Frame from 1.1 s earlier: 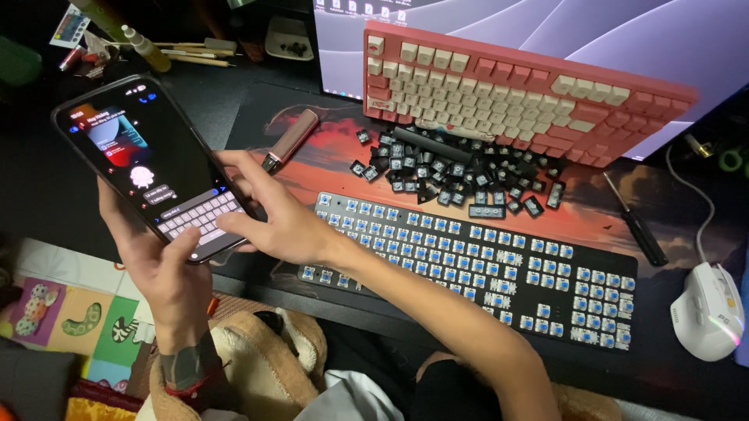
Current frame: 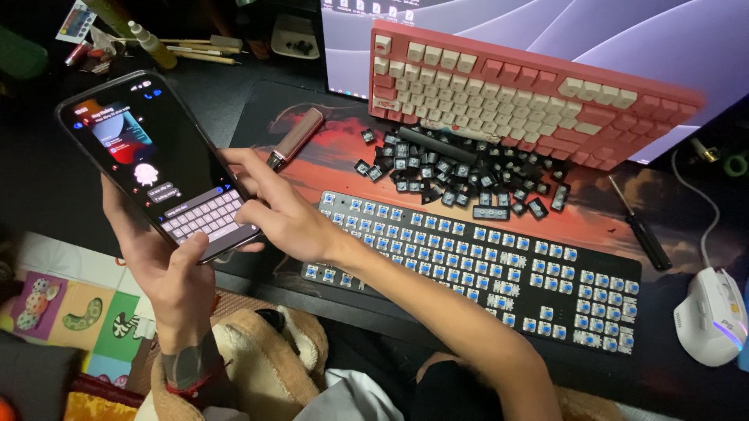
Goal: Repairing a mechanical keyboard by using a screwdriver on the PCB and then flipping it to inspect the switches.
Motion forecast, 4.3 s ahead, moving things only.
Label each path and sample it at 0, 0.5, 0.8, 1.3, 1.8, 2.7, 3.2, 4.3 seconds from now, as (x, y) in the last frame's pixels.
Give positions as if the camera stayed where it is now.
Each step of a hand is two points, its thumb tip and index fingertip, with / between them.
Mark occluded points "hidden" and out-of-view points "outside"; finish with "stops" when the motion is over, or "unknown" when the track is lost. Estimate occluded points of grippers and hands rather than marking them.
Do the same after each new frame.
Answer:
left hand: (199, 231)/(115, 164) (201, 232)/(116, 165) (203, 230)/(116, 164) (202, 232)/(118, 166) (202, 232)/(119, 164) (190, 250)/(118, 160) (181, 233)/(118, 158) (199, 245)/(121, 163)
right hand: (239, 214)/(211, 159) (238, 214)/(212, 160) (240, 214)/(213, 160) (239, 214)/(213, 160) (223, 200)/(211, 161) (230, 223)/(214, 160) (230, 215)/(215, 159) (234, 213)/(217, 161)

